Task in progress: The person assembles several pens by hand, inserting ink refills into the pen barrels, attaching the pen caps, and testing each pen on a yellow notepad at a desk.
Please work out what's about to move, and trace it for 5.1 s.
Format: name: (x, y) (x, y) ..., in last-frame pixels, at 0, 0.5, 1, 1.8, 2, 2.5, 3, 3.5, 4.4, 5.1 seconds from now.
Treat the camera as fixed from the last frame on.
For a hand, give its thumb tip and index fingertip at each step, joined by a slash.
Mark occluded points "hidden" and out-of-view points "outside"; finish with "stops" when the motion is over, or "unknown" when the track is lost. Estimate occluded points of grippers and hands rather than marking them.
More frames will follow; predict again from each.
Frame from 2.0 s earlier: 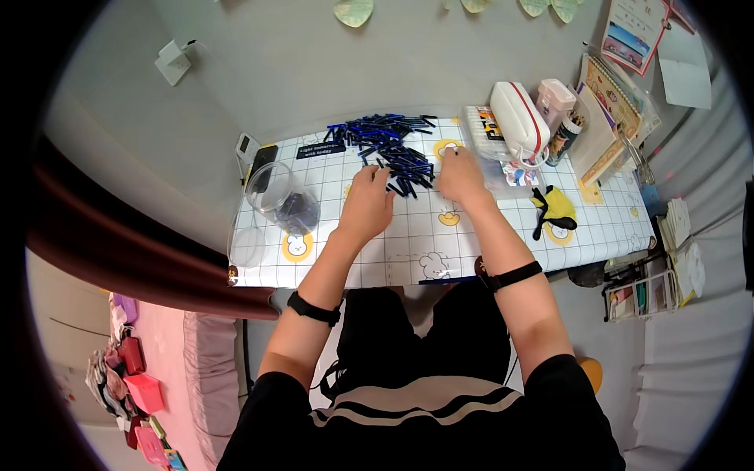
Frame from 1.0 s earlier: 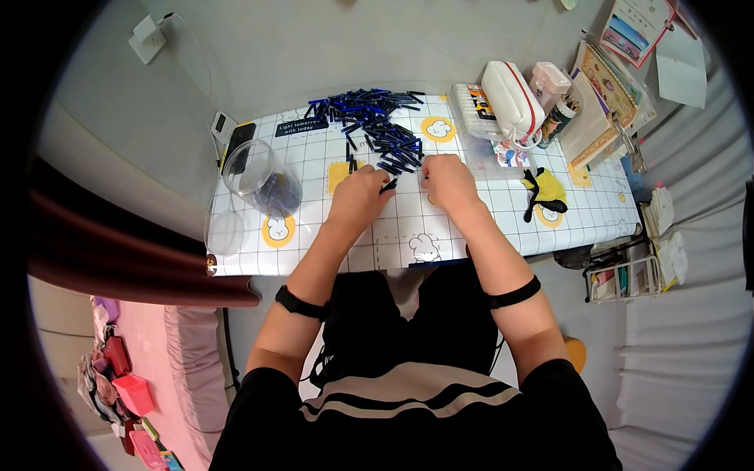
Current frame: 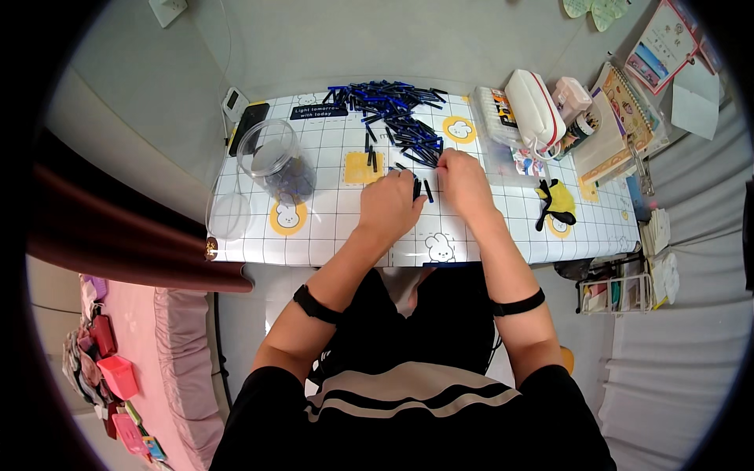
bunch of dark blue ink cartridges: (417, 188) (416, 185) (417, 181) (424, 184) (420, 180) (409, 195) (413, 206) (416, 213) (414, 212) (384, 183)
bunch of dark blue ink cartridges: hidden (440, 194) (427, 185) (436, 184) (434, 179) (422, 193) (423, 206) (425, 212) (425, 212) (401, 186)
left hand: (444, 196)/(428, 186) (441, 189)/(429, 179) (438, 182)/(431, 176) (441, 187)/(440, 185) (440, 188)/(438, 179) (435, 198)/(432, 187) (432, 210)/(433, 195) (434, 217)/(435, 204) (435, 213)/(434, 200) (408, 181)/(407, 163)
right hand: (460, 168)/(464, 168) (461, 183)/(462, 180) (445, 187)/(452, 184) (460, 188)/(458, 181) (454, 185)/(454, 175) (443, 196)/(444, 184) (443, 208)/(445, 192) (443, 215)/(444, 199) (442, 214)/(443, 200) (427, 184)/(425, 169)

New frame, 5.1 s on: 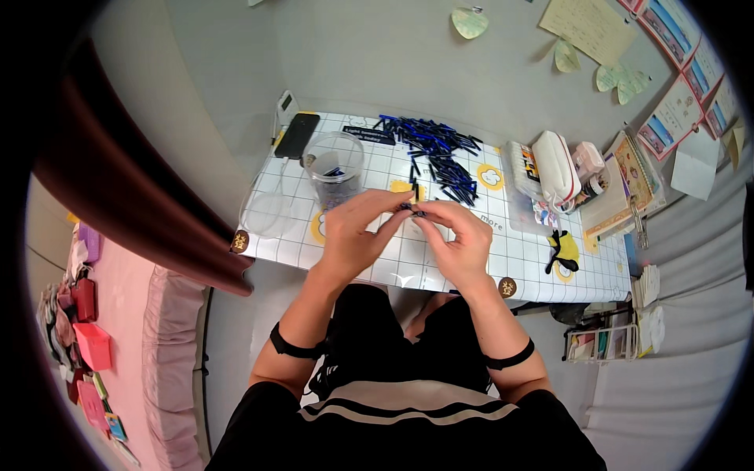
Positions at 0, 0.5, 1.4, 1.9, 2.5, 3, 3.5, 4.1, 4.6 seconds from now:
bunch of dark blue ink cartridges: (404, 207) (347, 152) hidden hidden hidden hidden hidden hidden hidden
bunch of dark blue ink cartridges: (419, 213) (363, 151) hidden hidden hidden hidden hidden hidden hidden
left hand: (427, 210)/(429, 193) (368, 149)/(371, 134) (369, 165)/(370, 157) (415, 174)/(419, 165) (423, 224)/(440, 204) (421, 217)/(430, 201) (426, 227)/(435, 217) (430, 228)/(430, 219) (424, 223)/(426, 216)
right hand: (443, 216)/(444, 201) (388, 151)/(383, 136) (383, 162)/(381, 154) (442, 161)/(439, 155) (453, 218)/(455, 197) (447, 230)/(449, 215) (452, 231)/(452, 225) (453, 231)/(451, 221) (458, 229)/(458, 220)

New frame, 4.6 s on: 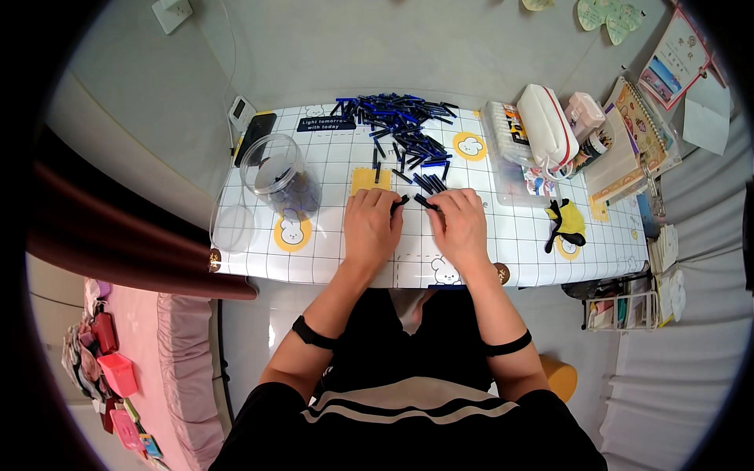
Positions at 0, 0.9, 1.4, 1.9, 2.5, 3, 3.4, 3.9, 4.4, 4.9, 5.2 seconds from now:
bunch of dark blue ink cartridges: (401, 203) (402, 202) (403, 204) (389, 211) (402, 204) (411, 191) (413, 205) (413, 207) (415, 207) (404, 195) (344, 156)
bunch of dark blue ink cartridges: (424, 201) (426, 202) (429, 209) (422, 211) (418, 213) (424, 190) (422, 205) (422, 207) (425, 207) (416, 196) (358, 154)
left hand: (418, 206)/(419, 198) (420, 206)/(420, 194) (421, 206)/(423, 194) (407, 212)/(405, 204) (417, 209)/(418, 202) (432, 198)/(429, 187) (434, 211)/(433, 199) (432, 210)/(434, 197) (435, 209)/(435, 199) (428, 197)/(426, 184) (369, 156)/(368, 136)
right hand: (454, 208)/(453, 198) (461, 204)/(457, 193) (459, 202)/(461, 191) (447, 210)/(451, 203) (444, 215)/(439, 207) (444, 197)/(444, 186) (444, 209)/(445, 198) (442, 211)/(443, 195) (443, 209)/(445, 197) (439, 193)/(441, 182) (386, 150)/(384, 136)

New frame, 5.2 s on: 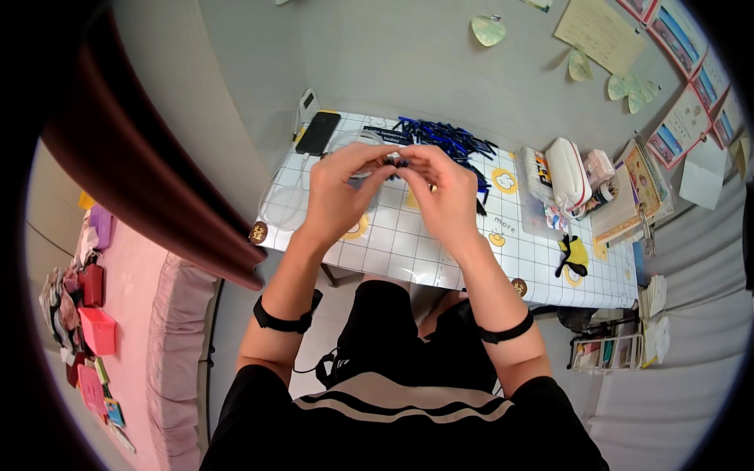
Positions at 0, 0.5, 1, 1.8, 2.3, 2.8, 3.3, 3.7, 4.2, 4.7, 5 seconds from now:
bunch of dark blue ink cartridges: (390, 161) (366, 152) hidden hidden hidden hidden hidden hidden hidden hidden hidden
bunch of dark blue ink cartridges: (402, 162) (380, 150) (379, 157) hidden hidden hidden hidden hidden hidden hidden hidden
bunch of dark blue ink cartridges: hidden hidden hidden (455, 199) (455, 199) (450, 210) (452, 216) (443, 222) (442, 220) (442, 216) (436, 210)
left hand: (412, 167)/(416, 148) (387, 154)/(390, 137) (387, 160)/(388, 152) (453, 209)/(463, 193) (440, 230)/(451, 207) (443, 231)/(452, 215) (447, 231)/(457, 217) (440, 225)/(448, 210) (452, 231)/(451, 218) (447, 226)/(449, 219) (443, 220)/(445, 212)
right hand: (428, 165)/(429, 152) (407, 151)/(405, 137) (404, 158)/(402, 146) (484, 202)/(485, 193) (469, 222)/(473, 209) (468, 227)/(473, 219) (473, 230)/(476, 223) (470, 231)/(471, 226) (495, 214)/(501, 210) (478, 218)/(481, 206) (474, 223)/(477, 214)

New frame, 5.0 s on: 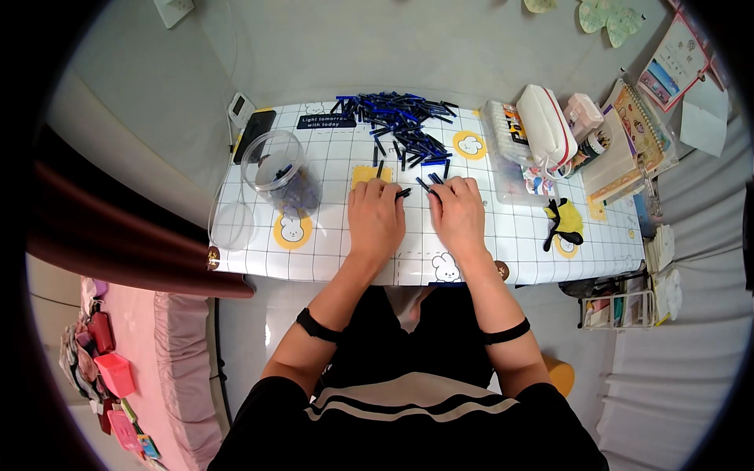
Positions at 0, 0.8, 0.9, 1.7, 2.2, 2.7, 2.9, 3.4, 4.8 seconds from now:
bunch of dark blue ink cartridges: (403, 193) (413, 198) (413, 197) (410, 197) (409, 193) (405, 204) (409, 199) (417, 178) (414, 200)
bunch of dark blue ink cartridges: (425, 186) (431, 199) (431, 198) (430, 203) (438, 202) (436, 198) (428, 190) (421, 176) (421, 201)
left hand: (420, 197)/(420, 189) (436, 198)/(433, 190) (436, 198)/(434, 190) (434, 198)/(428, 192) (432, 193)/(427, 189) (426, 205)/(420, 199) (425, 201)/(423, 197) (433, 182)/(431, 174) (434, 206)/(435, 191)
right hand: (454, 194)/(456, 185) (454, 194)/(459, 193) (452, 195)/(457, 194) (449, 201)/(448, 197) (464, 204)/(460, 199) (464, 201)/(459, 191) (457, 197)/(453, 185) (442, 181)/(444, 170) (442, 205)/(442, 191)

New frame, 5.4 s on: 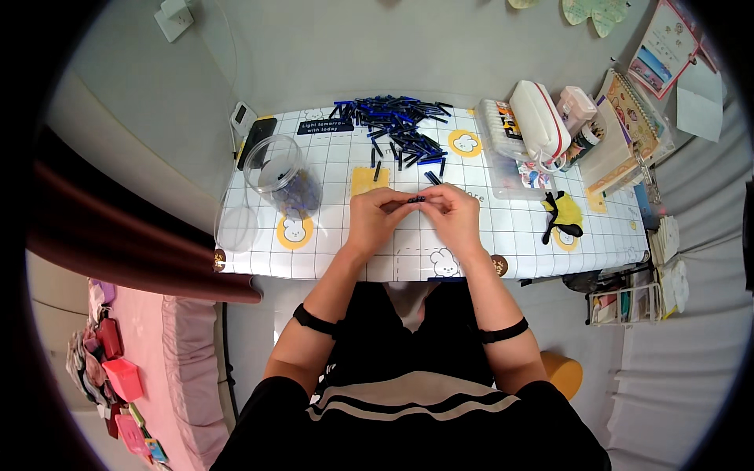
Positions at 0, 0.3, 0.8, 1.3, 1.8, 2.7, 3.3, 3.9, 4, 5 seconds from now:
bunch of dark blue ink cartridges: (412, 200) (413, 191) (372, 168) (315, 153) hidden hidden hidden hidden hidden hidden
bunch of dark blue ink cartridges: (421, 199) (422, 191) (383, 165) (329, 149) (335, 156) hidden hidden hidden hidden hidden
pair of dark blue ink cartridges: (432, 178) (432, 178) (432, 178) (432, 178) (432, 178) (432, 178) (432, 187) (426, 206) (418, 207) (402, 217)
left hand: (436, 203)/(433, 194) (440, 192)/(434, 185) (394, 167)/(394, 155) (338, 146)/(334, 132) (340, 159)/(338, 147) (444, 186)/(450, 166) (428, 205)/(442, 180) (438, 205)/(442, 196) (432, 206)/(435, 199) (438, 209)/(440, 197)
right hand: (440, 200)/(442, 191) (443, 191)/(444, 184) (411, 162)/(406, 151) (356, 140)/(349, 128) (360, 153)/(354, 138) (468, 166)/(466, 155) (451, 189)/(451, 183) (461, 188)/(465, 172) (464, 185)/(468, 165) (466, 178)/(467, 171)

